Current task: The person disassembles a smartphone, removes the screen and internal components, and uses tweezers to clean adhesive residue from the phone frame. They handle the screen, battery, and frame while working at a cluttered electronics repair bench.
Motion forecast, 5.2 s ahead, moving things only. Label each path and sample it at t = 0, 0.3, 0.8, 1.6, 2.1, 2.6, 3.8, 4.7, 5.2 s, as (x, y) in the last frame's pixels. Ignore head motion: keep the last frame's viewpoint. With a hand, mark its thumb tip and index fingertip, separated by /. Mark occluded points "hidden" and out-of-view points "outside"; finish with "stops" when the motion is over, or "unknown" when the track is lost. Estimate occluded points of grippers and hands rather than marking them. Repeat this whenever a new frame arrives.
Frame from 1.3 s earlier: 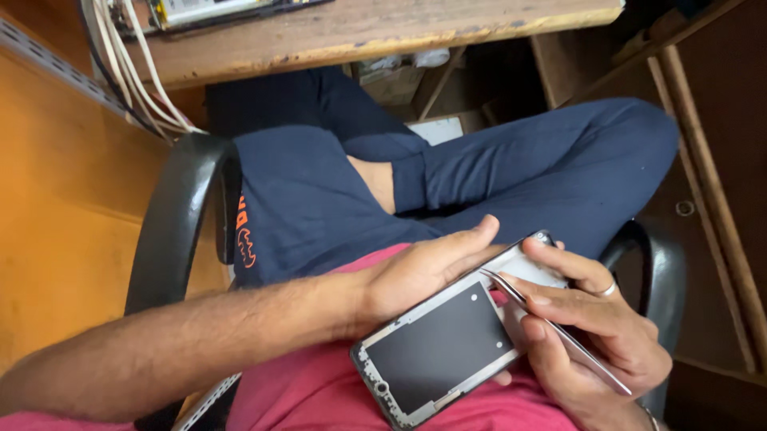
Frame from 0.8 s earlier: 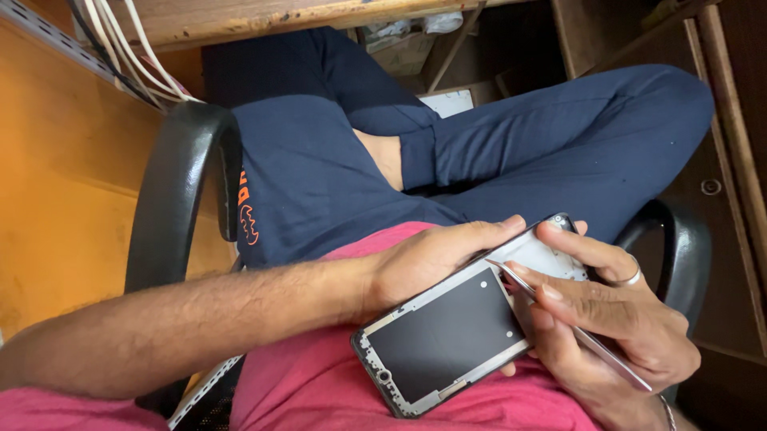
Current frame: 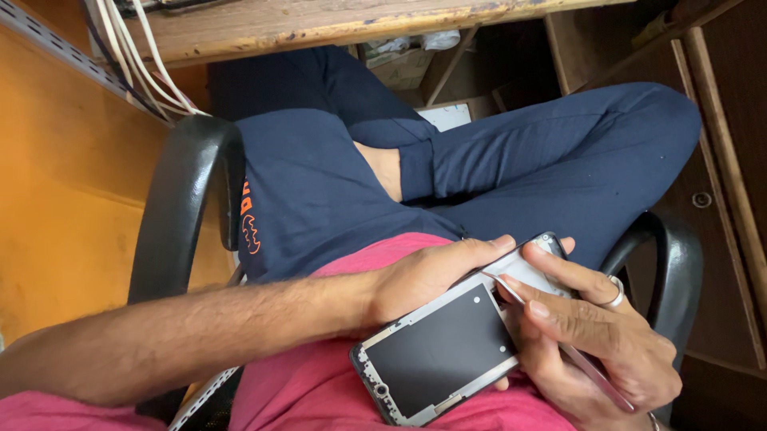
metal tweezers: (560, 341) (560, 337) (556, 339) (558, 343) (561, 343) (560, 345) (556, 342) (557, 348) (549, 352)
left hand: (505, 240)/(545, 304) (506, 239)/(558, 283) (507, 239)/(566, 246) (505, 241)/(554, 285) (506, 241)/(561, 267) (509, 243)/(556, 292) (505, 242)/(546, 302) (505, 243)/(549, 293) (504, 246)/(540, 300)

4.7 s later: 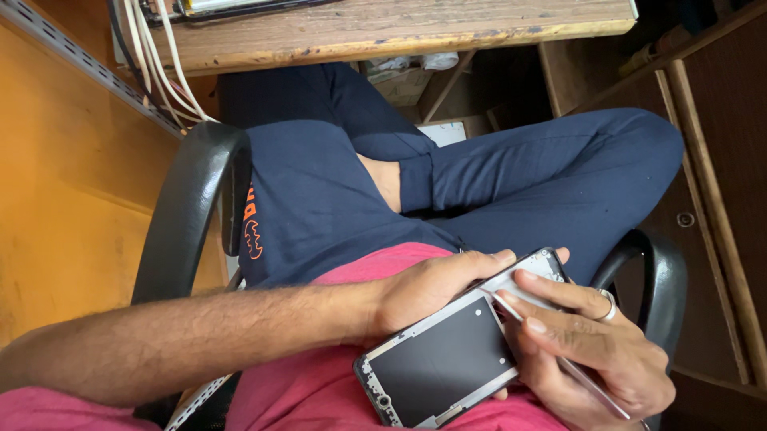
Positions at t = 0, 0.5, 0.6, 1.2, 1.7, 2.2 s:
metal tweezers: (555, 353) (547, 357) (550, 355) (563, 351) (589, 368) (588, 316)
left hand: (504, 254)/(545, 303) (503, 256)/(536, 310) (500, 255)/(535, 307) (500, 255)/(529, 317) (500, 250)/(545, 316) (510, 249)/(544, 336)
right hand: (517, 308)/(535, 311) (510, 312)/(527, 316) (509, 313)/(527, 313) (523, 307)/(540, 304) (558, 319)/(560, 318) (546, 314)/(525, 271)

